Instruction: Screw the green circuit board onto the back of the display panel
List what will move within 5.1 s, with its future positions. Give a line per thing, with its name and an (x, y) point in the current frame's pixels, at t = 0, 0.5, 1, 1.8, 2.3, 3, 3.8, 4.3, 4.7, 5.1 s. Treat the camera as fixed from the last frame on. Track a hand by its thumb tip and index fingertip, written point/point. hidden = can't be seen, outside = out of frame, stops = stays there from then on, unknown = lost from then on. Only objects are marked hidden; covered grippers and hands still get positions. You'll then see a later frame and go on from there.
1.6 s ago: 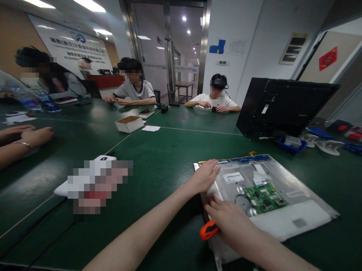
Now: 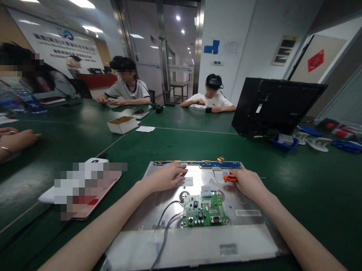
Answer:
green circuit board: (204, 210) (204, 210) (204, 210) (204, 210) (204, 210) (204, 210) (204, 212) (204, 211) (204, 205) (203, 186)
orange-handled screwdriver: (232, 178) (229, 180) (228, 183) (233, 199) (231, 199) (218, 183) (196, 198) (197, 227) (199, 207) (207, 172)
left hand: (184, 178)/(188, 175) (184, 188)/(187, 184) (182, 185)/(183, 189) (159, 220)/(165, 213) (163, 226)/(164, 223) (182, 184)/(184, 182) stops
right hand: (238, 179)/(231, 179) (230, 182)/(223, 179) (232, 187)/(223, 185) (231, 207)/(228, 207) (229, 206)/(228, 206) (215, 188)/(215, 189) (199, 202)/(191, 195) (201, 228)/(195, 214) (201, 207)/(203, 204) (203, 176)/(203, 177)

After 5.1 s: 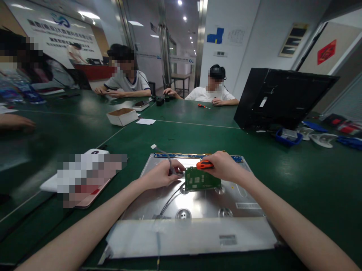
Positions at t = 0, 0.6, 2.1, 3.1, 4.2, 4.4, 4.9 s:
green circuit board: (203, 178) (203, 178) (205, 203) stops
orange-handled screwdriver: (207, 165) (211, 161) (203, 198) (207, 184) (224, 199) (224, 198) (252, 166)
left hand: (181, 177)/(183, 175) (180, 176)/(183, 175) (181, 177)/(184, 174) (182, 177)/(184, 175) (186, 194)/(188, 179) (188, 206)/(190, 187) (181, 176)/(182, 171)
right hand: (203, 169)/(203, 170) (204, 167)/(207, 169) (197, 219)/(200, 191) (202, 202)/(197, 178) (221, 220)/(212, 189) (223, 220)/(212, 188) (243, 154)/(230, 162)

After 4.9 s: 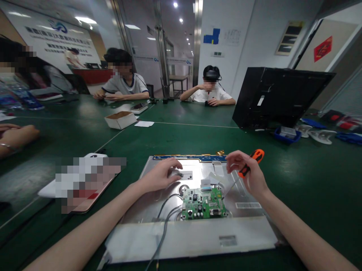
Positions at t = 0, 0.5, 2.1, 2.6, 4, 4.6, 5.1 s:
orange-handled screwdriver: (250, 165) (236, 168) (225, 164) (214, 155) (190, 167) (189, 169) (190, 170)
left hand: (180, 178)/(181, 172) (179, 175)/(178, 177) (187, 191)/(188, 193) (187, 192)/(190, 194) (186, 192)/(187, 192) (186, 192)/(184, 195) (187, 192)/(184, 195)
right hand: (240, 153)/(228, 162) (232, 155)/(221, 169) (219, 163)/(222, 165) (211, 157)/(221, 141) (189, 177)/(196, 150) (187, 178)/(193, 152) (189, 178)/(192, 155)

